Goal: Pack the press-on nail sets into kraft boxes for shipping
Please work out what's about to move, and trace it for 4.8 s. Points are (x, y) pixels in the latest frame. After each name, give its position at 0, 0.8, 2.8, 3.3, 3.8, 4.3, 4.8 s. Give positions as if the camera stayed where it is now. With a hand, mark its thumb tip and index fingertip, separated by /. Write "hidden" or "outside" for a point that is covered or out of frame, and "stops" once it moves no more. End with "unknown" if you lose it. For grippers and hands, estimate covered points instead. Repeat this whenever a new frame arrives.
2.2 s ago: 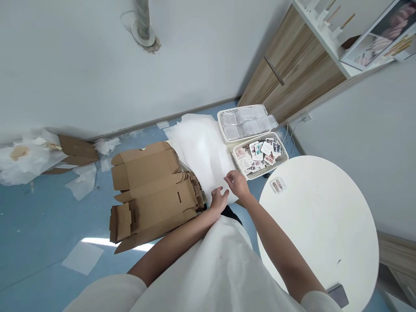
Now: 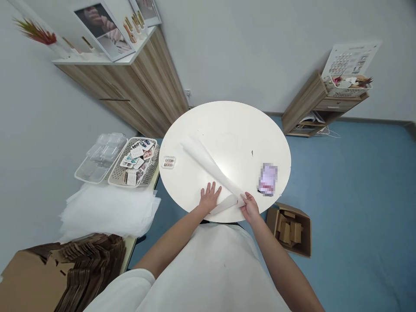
press-on nail set in clear case: (169, 162) (169, 162) (167, 164) (184, 168) (217, 182) (218, 185) (218, 186)
left hand: (220, 203)/(220, 188) (208, 195)/(217, 174) unknown
right hand: (242, 199)/(245, 194) (222, 191)/(222, 182) (164, 175)/(172, 164) (179, 182)/(185, 169) (219, 199)/(220, 185) (223, 203)/(222, 190) (225, 207)/(222, 207)

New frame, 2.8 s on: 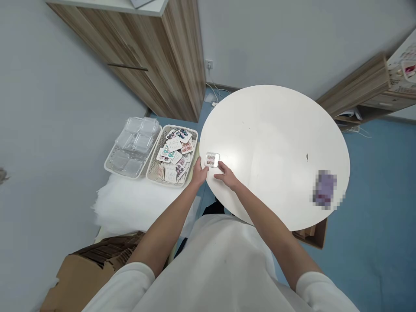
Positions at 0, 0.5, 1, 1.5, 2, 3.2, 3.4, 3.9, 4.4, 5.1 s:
press-on nail set in clear case: (212, 159) (231, 166) (269, 186) (267, 187) (267, 189) (262, 198) (262, 199) (263, 201) (262, 207) (260, 191)
right hand: (214, 175)/(218, 161) (232, 184)/(235, 169) (274, 206)/(273, 190) (275, 209)/(273, 194) (275, 212)/(270, 211) (281, 204)/(277, 206) (280, 204)/(277, 197) (267, 209)/(267, 200) (268, 217)/(266, 206) (275, 191)/(274, 189)

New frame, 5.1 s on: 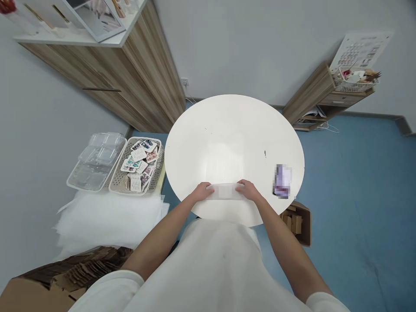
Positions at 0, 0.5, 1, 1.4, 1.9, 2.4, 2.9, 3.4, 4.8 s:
white foam wrapping sheet: (224, 178) (225, 176) (228, 187) (226, 186) (226, 182) (227, 183) (226, 188) (224, 183) (222, 191)
press-on nail set in clear case: (225, 192) (225, 190) (226, 206) (224, 201) (226, 194) hidden hidden hidden hidden
left hand: (213, 190)/(212, 192) (220, 195)/(219, 183) (220, 214)/(223, 202) (219, 203)/(218, 199) (209, 195)/(207, 197) (220, 205)/(226, 190) (219, 210)/(220, 201) (208, 192)/(203, 196) (216, 203)/(217, 199)
right hand: (237, 189)/(237, 187) (234, 197)/(234, 184) (231, 216)/(229, 205) (235, 206)/(233, 202) (243, 194)/(244, 192) (230, 206)/(229, 193) (230, 212)/(231, 205) (240, 192)/(241, 193) (228, 203)/(229, 200)

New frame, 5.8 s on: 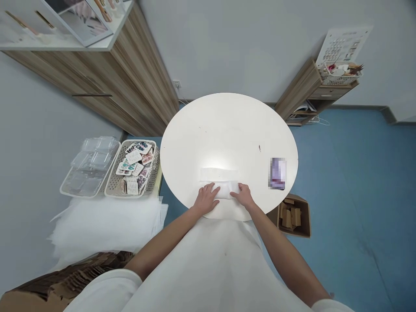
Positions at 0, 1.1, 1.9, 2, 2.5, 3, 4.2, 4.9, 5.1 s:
white foam wrapping sheet: (220, 185) (223, 188) (214, 192) (214, 192) (219, 189) (219, 191) (218, 191) (217, 190) (217, 187)
left hand: (218, 201)/(220, 189) (226, 213)/(230, 195) (207, 199)/(196, 193) (207, 197)/(201, 194) (217, 204)/(219, 203) (219, 210)/(222, 205) (216, 212)/(221, 197) (216, 198)/(216, 192) (215, 191)/(213, 186)
right hand: (231, 193)/(234, 186) (233, 197)/(230, 191) (223, 206)/(222, 190) (223, 206)/(222, 191) (223, 205)/(222, 190) (223, 198)/(222, 191) (219, 208)/(217, 194) (222, 198)/(219, 192) (220, 187)/(220, 180)

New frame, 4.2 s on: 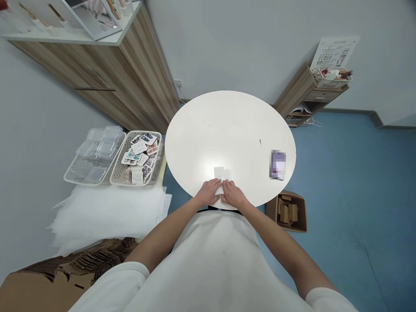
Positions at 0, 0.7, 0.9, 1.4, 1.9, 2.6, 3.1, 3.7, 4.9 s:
white foam wrapping sheet: (222, 180) (221, 179) (221, 177) (222, 175) (222, 174) (179, 154) (177, 150) stops
left hand: (220, 199)/(225, 185) (220, 186)/(220, 181) (219, 180)/(216, 176) (217, 178)/(210, 175) (219, 178)/(214, 175) (177, 161)/(174, 157) (174, 159)/(171, 152) (180, 171)/(174, 162) (156, 238)/(157, 233)
right hand: (222, 196)/(220, 184) (226, 186)/(223, 181) (224, 176)/(223, 171) (231, 184)/(233, 175) (230, 178)/(230, 174) (184, 164)/(186, 155) (179, 163)/(183, 151) (186, 175)/(194, 162) (181, 216)/(178, 211)

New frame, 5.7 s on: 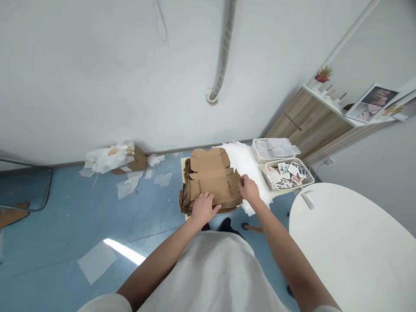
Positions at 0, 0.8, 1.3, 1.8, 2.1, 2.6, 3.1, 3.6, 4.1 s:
flat kraft box blank: (212, 176) (217, 173) (226, 180) (257, 195) (306, 227) (347, 284) (342, 276) (342, 272) (339, 270)
left hand: (220, 204)/(215, 197) (213, 195)/(216, 197) (223, 213)/(226, 211) (239, 205)/(229, 181) (278, 224)/(276, 218) (341, 261)/(329, 256) (329, 245)/(327, 247) (321, 240)/(319, 237) (319, 269)/(331, 267)
right hand: (241, 182)/(240, 181) (234, 199)/(235, 194) (251, 197)/(250, 184) (299, 224)/(299, 208) (367, 284)/(370, 268) outside outside outside (382, 309)/outside

